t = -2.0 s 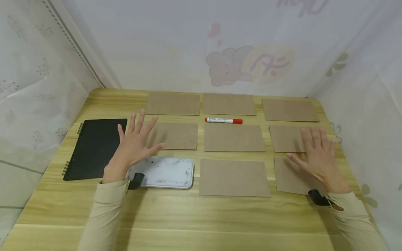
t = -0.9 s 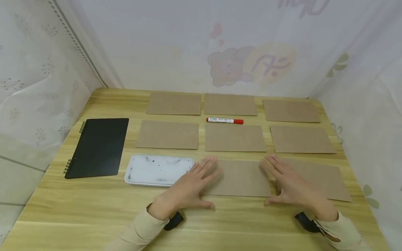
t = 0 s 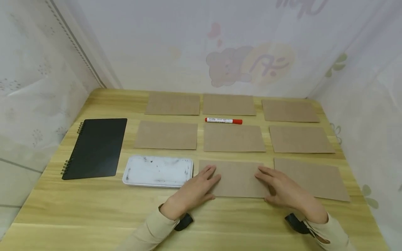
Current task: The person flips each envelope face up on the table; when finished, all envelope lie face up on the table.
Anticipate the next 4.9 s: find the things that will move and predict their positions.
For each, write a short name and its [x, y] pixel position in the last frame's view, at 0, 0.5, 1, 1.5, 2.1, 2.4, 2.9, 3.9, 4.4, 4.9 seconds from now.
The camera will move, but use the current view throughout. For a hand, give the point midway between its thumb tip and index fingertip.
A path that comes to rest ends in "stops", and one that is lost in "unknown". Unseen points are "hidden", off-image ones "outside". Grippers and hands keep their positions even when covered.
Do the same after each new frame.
brown paper envelope: [234, 178] [233, 177] [233, 173] [235, 170] [238, 170] [241, 168] [244, 168] [240, 174] stops
left hand: [213, 187] [213, 186] [214, 183] [209, 178] [212, 176] [208, 173] [210, 165] [218, 178] stops
right hand: [257, 188] [258, 189] [268, 185] [264, 173] [264, 168] [268, 168] [275, 165] [257, 175] stops

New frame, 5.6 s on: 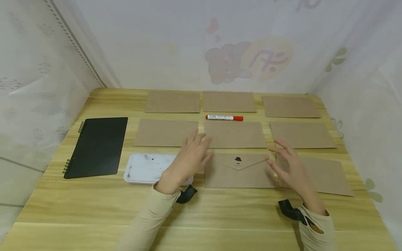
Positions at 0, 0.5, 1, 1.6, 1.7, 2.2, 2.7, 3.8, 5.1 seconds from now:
brown paper envelope: [235, 134] [235, 134] [234, 134] [234, 134] [234, 134] [235, 131] [235, 129] [239, 125] [239, 123]
left hand: [207, 147] [207, 137] [211, 139] [213, 141] [213, 141] [218, 139] [219, 137] [215, 129] [212, 126]
right hand: [264, 156] [257, 140] [256, 141] [256, 142] [256, 142] [257, 140] [260, 134] [266, 117] [260, 115]

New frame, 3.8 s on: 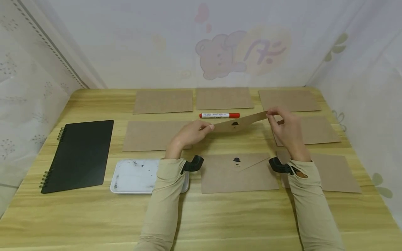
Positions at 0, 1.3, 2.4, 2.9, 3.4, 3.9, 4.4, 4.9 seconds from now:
brown paper envelope: [236, 123] [236, 122] [234, 120] [232, 131] [233, 134] stops
left hand: [210, 129] [206, 126] [201, 118] [203, 129] [204, 134] [202, 139] [203, 138] [204, 132]
right hand: [265, 114] [259, 112] [258, 115] [254, 127] stops

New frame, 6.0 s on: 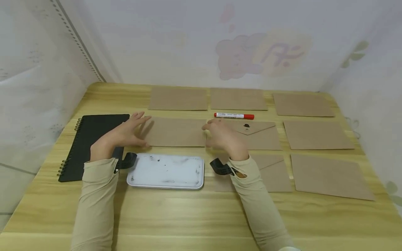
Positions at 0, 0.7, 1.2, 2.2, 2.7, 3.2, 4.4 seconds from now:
brown paper envelope: [175, 132] [176, 132] [176, 132] [175, 129] [175, 124] [172, 120] [172, 121]
left hand: [144, 132] [147, 135] [148, 136] [149, 136] [148, 130] [143, 123] [131, 113]
right hand: [200, 137] [199, 140] [196, 140] [196, 130] [202, 126] [193, 119] [196, 113]

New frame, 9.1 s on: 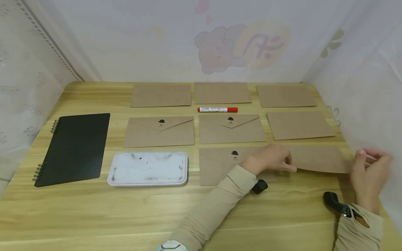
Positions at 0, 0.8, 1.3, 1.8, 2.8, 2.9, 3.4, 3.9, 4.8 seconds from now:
brown paper envelope: [315, 160] [321, 149] [319, 145] [315, 149] [312, 155] [312, 156] stops
left hand: [291, 170] [283, 146] [285, 139] [281, 150] [285, 160] [285, 162] [282, 163] [282, 166] [277, 140]
right hand: [365, 151] [357, 155] [342, 146] [337, 146] [335, 152] [334, 153] [332, 155] [333, 155] [343, 136]

